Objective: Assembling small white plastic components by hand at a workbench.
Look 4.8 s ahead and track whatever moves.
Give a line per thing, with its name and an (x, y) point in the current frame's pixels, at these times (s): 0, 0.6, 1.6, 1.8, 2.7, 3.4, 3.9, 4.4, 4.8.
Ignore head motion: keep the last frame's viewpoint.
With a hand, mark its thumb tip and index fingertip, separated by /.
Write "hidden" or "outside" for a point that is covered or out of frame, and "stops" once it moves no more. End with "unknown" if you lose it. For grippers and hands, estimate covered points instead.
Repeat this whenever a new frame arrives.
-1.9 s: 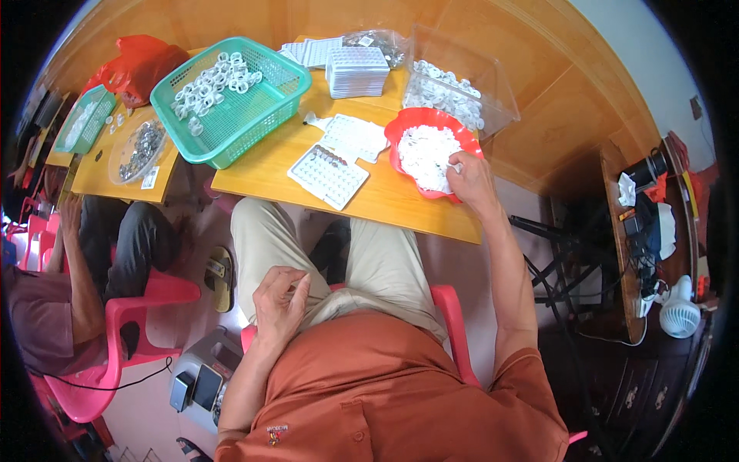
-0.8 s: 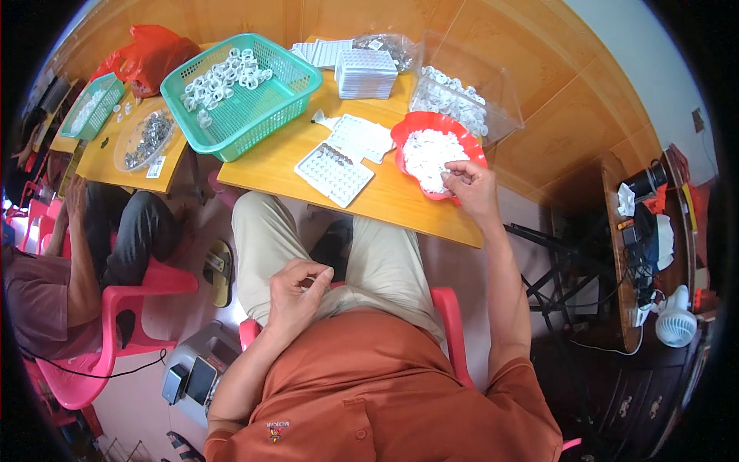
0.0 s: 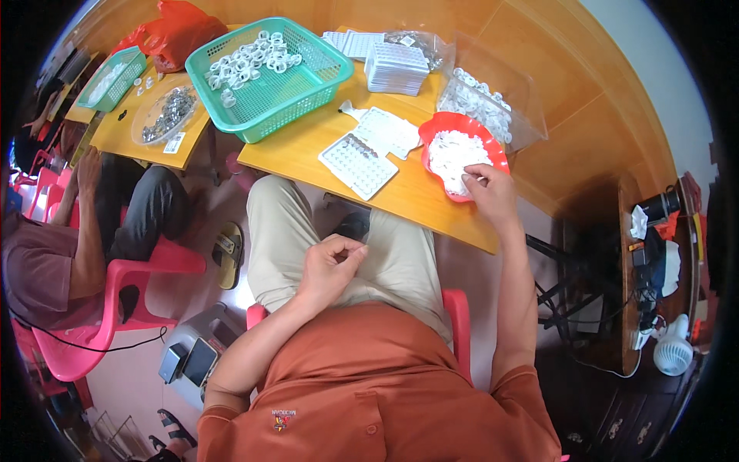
round white plastic housing: hidden hidden hidden hidden (299, 100) (299, 100) (298, 102) (285, 71) (308, 202)
left hand: (362, 252)/(361, 251) (353, 244)/(352, 245) (352, 248)/(351, 246) (352, 250)/(351, 248) (359, 257)/(358, 254) (362, 256)/(358, 252) (361, 254)/(357, 252) (346, 239)/(343, 234) (300, 208)/(301, 190)
right hand: (468, 176)/(469, 170) (401, 153)/(402, 150) (420, 163)/(419, 157) (436, 157)/(436, 151) (312, 76)/(312, 70) (295, 77)/(294, 73) (314, 110)/(317, 99) (302, 81)/(308, 72) (330, 210)/(324, 193)

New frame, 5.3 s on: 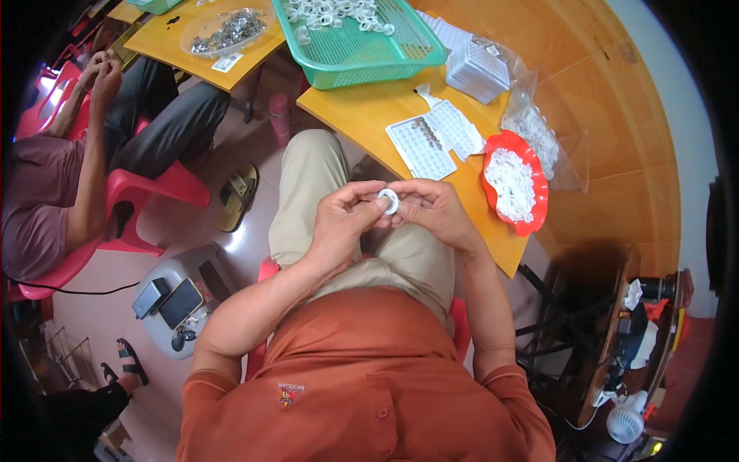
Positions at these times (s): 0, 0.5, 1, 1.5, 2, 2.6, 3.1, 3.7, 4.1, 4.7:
small silver button cell: hidden hidden hidden hidden hidden hidden hidden (437, 146) (432, 164) (391, 210)
left hand: (381, 201)/(384, 187) (387, 209)/(391, 195) (389, 213)/(391, 200) (382, 211)/(385, 200) (385, 215)/(385, 203) (386, 218)/(387, 206) (386, 218)/(387, 206) (386, 217)/(387, 205) (386, 216)/(387, 205) (386, 211)/(387, 198)
right hand: (398, 207)/(385, 194) (405, 208)/(394, 198) (406, 221)/(395, 203) (391, 221)/(391, 206) (443, 151)/(445, 144) (444, 147)/(445, 148) (441, 146)/(443, 146) (443, 153)/(439, 148) (434, 170)/(431, 161) (398, 212)/(398, 206)

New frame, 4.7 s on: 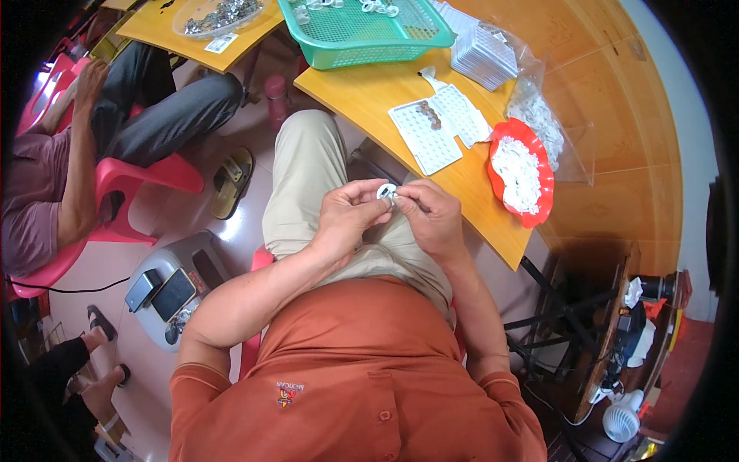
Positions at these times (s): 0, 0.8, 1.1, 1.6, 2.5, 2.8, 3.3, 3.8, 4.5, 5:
left hand: (388, 199)/(388, 185) (384, 206)/(387, 192) (384, 207)/(388, 193) (383, 208)/(387, 196) (386, 213)/(387, 197) (387, 215)/(390, 199) (387, 215)/(389, 199) stops

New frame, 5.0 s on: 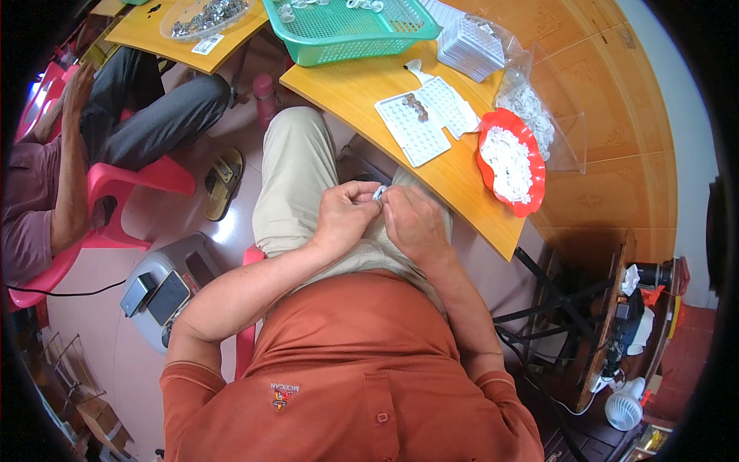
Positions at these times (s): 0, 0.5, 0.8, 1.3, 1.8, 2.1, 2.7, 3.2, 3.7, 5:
round white plastic housing: (380, 193) (386, 195) (387, 197) (388, 198) (387, 192) (373, 186) (375, 180) (365, 180) (363, 179) (380, 187)
left hand: (378, 203)/(379, 189) (382, 200)/(386, 189) (382, 200)/(386, 189) (382, 201)/(387, 191) (375, 186)/(388, 183) (360, 174)/(377, 175) (361, 175)/(374, 173) (351, 171)/(364, 170) (352, 171)/(363, 173) (372, 183)/(379, 179)
right hand: (388, 201)/(392, 201) (400, 200)/(402, 190) (398, 201)/(398, 192) (400, 201)/(398, 192) (397, 199)/(398, 188) (378, 205)/(377, 195) (378, 203)/(379, 194) (368, 205)/(362, 193) (368, 201)/(367, 190) (395, 191)/(396, 185)

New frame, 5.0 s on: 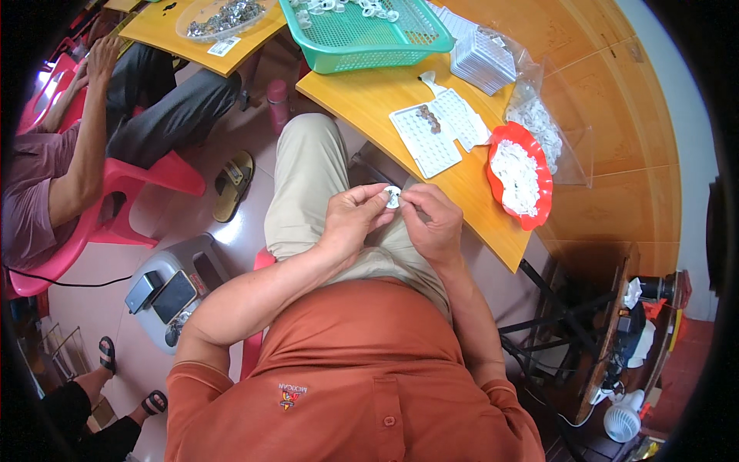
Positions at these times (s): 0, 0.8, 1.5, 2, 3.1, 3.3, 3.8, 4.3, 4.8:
round white plastic housing: (391, 196) (392, 199) (398, 208) (396, 209) (396, 210) (396, 211) (393, 211) (389, 205) (388, 203)
left hand: (385, 193)/(391, 189) (390, 202)/(393, 196) (392, 208)/(394, 201) (393, 212)/(396, 204) (397, 212)/(398, 203) (397, 214)/(398, 204) (391, 215)/(393, 204) (389, 210)/(390, 198) (387, 208)/(388, 196)
right hand: (406, 201)/(407, 195) (402, 209)/(401, 206) (401, 211)/(405, 204) (402, 212)/(403, 203) (407, 214)/(405, 204) (407, 216)/(404, 205) (404, 215)/(402, 206) (438, 165)/(436, 157) (442, 135)/(436, 131)

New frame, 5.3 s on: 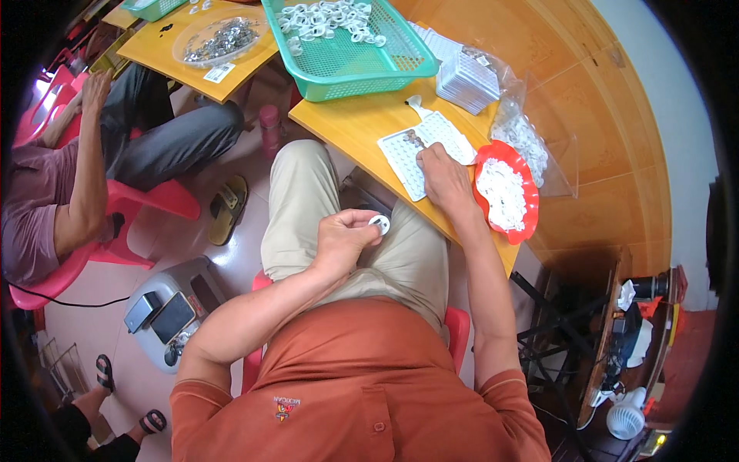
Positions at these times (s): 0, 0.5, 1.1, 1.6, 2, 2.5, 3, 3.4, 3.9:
small silver button cell: hidden (417, 171) (381, 224) (380, 222) (380, 227) (383, 233) stops
right hand: (427, 164)/(426, 162) (424, 173)/(420, 165) (388, 228)/(386, 219) (386, 230)/(384, 222) (388, 230)/(388, 223) (391, 235)/(392, 230) stops

